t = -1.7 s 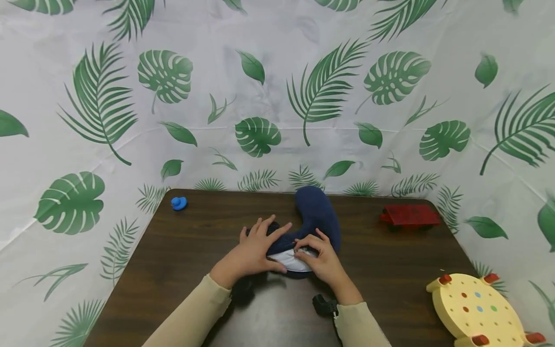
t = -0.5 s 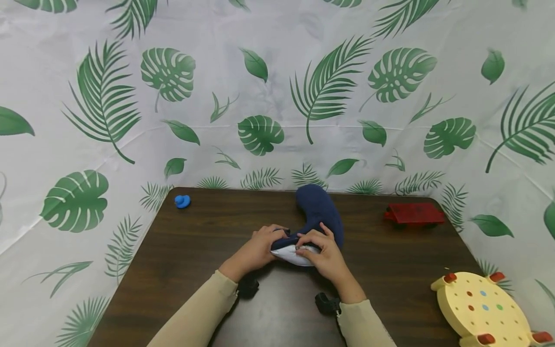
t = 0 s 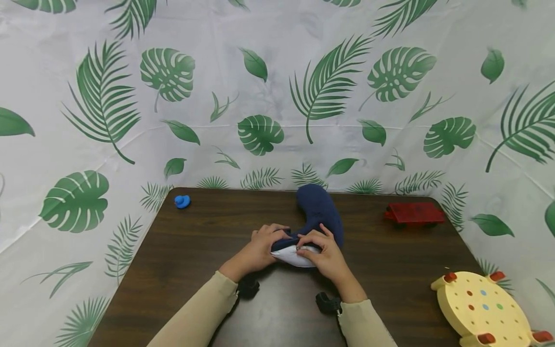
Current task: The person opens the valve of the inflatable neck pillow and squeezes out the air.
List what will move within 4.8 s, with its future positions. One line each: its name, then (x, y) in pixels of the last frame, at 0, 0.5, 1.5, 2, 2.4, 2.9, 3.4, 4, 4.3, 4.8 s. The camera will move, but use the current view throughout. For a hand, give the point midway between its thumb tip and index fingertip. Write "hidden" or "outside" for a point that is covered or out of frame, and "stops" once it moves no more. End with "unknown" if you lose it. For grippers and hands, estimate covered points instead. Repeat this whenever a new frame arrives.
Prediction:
navy blue inflatable neck pillow: (308, 230) (309, 230) (309, 230) (308, 230) (308, 230) (308, 229) (307, 230) (302, 233) (295, 240) (296, 241)
right hand: (300, 249) (300, 250) (300, 250) (300, 251) (300, 251) (300, 252) (300, 254) (298, 262) (296, 270) (294, 274)

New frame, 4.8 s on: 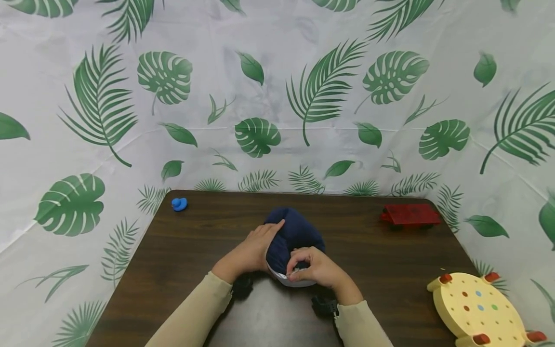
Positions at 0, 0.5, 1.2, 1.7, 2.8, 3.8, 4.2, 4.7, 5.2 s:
left hand: (285, 246) (284, 237) (276, 246) (279, 234) (280, 235) (281, 236) stops
right hand: (291, 276) (289, 269) (285, 259) (281, 261) (287, 254) stops

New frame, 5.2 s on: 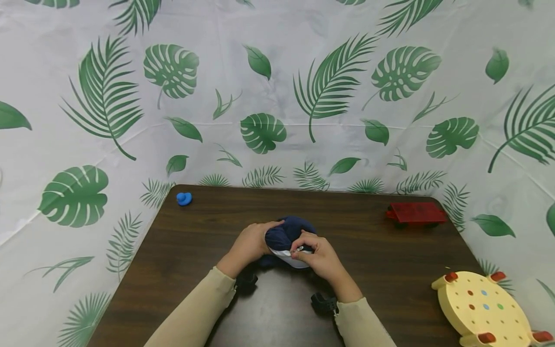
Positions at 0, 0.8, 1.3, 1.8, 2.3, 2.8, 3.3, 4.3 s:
left hand: (286, 236) (284, 241) (282, 243) (282, 246) stops

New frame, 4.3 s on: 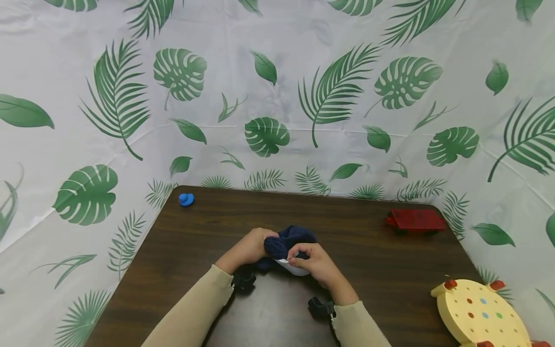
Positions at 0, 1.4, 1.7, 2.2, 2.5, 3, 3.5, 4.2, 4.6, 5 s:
left hand: (281, 251) (290, 250) (292, 244) (293, 243) (294, 245) (293, 246) (292, 247) (292, 253) (292, 253) (295, 247)
right hand: (290, 260) (297, 250) (295, 251) (292, 254) (292, 253) (293, 252) (292, 252) (293, 251) stops

